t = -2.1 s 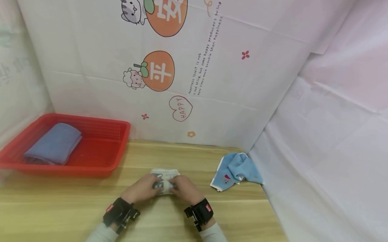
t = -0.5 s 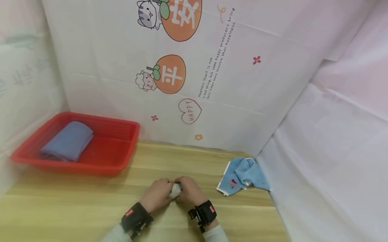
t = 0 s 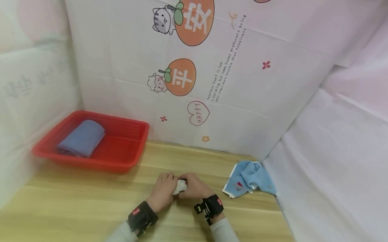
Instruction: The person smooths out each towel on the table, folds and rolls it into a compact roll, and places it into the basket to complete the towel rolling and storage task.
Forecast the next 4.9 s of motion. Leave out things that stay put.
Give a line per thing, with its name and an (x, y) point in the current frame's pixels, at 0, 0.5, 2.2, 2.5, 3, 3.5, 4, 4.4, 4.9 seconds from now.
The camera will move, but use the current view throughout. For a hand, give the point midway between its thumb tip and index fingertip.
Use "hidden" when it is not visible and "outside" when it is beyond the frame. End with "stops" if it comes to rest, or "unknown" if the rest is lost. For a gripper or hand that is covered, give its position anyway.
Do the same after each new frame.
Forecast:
white patterned towel: (180, 186) (152, 154) (108, 133) (113, 134) (103, 143) stops
light blue white-edged printed towel: (249, 177) (249, 177) (249, 177) (249, 177) (249, 177) (251, 174) (247, 173) (208, 166) (198, 165)
left hand: (178, 188) (151, 162) (110, 143) (118, 134) (175, 149) (181, 159) (185, 163) (193, 175) (200, 183)
right hand: (179, 190) (159, 154) (139, 145) (142, 150) (208, 169) (232, 183) (227, 182) (193, 184) (198, 177)

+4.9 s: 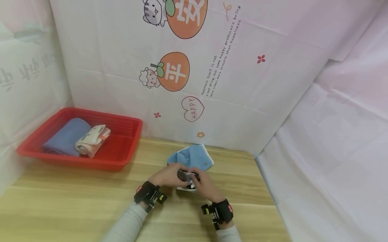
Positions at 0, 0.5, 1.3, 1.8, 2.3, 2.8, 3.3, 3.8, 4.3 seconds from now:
light blue white-edged printed towel: (192, 162) (200, 173) (208, 175) (206, 171) (197, 144) (185, 172) (183, 183) stops
left hand: (194, 181) (185, 169) (164, 161) (159, 143) (159, 119) (145, 170) (146, 187) (156, 180) (156, 158)
right hand: (192, 175) (226, 163) (251, 172) (244, 170) (256, 147) (244, 183) (232, 196) (223, 176) (225, 169)

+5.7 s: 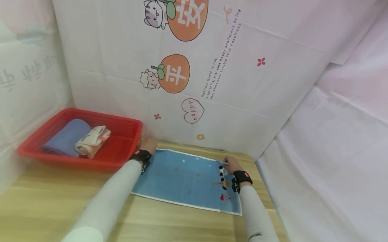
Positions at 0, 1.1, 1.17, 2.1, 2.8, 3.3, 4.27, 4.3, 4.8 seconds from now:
left hand: (157, 147) (153, 159) (152, 160) (147, 184) (161, 170) (163, 168) (168, 168) (169, 168) (174, 162)
right hand: (228, 164) (242, 179) (242, 180) (234, 201) (223, 181) (223, 179) (245, 193) (245, 193) (242, 186)

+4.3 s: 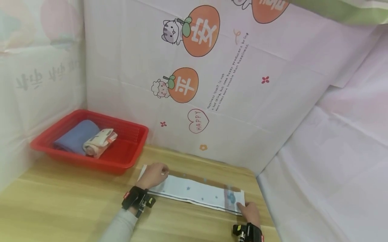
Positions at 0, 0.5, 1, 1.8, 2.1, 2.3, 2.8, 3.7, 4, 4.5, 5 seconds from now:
light blue white-edged printed towel: (193, 190) (191, 189) (188, 190) (179, 176) (174, 180) (172, 179) (168, 181) stops
left hand: (172, 173) (177, 168) (188, 171) (186, 170) (177, 170) (171, 164) (156, 165) (149, 168) (162, 176) (166, 178) (165, 182)
right hand: (244, 205) (243, 197) (218, 180) (180, 176) (184, 175) (188, 176) (186, 185) (183, 187) (183, 186) (183, 194) (176, 205)

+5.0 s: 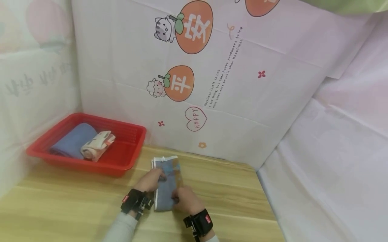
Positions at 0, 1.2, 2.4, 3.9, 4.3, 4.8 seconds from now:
light blue white-edged printed towel: (168, 183) (174, 176) (174, 179) (173, 192) (174, 188) (176, 191)
left hand: (164, 182) (173, 190) (175, 190) (178, 190) (178, 178) (178, 190)
right hand: (177, 204) (180, 199) (179, 188) stops

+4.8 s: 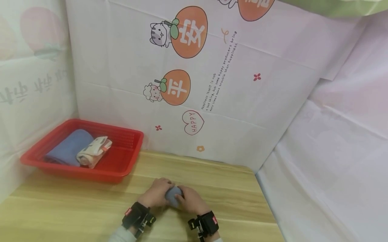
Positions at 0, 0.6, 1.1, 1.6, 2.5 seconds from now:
light blue white-edged printed towel: (174, 196) (176, 201) (176, 198) (148, 156) (123, 149)
left hand: (176, 194) (177, 204) (177, 202) (146, 163) (128, 156)
right hand: (179, 193) (178, 202) (176, 197) (156, 156) (134, 156)

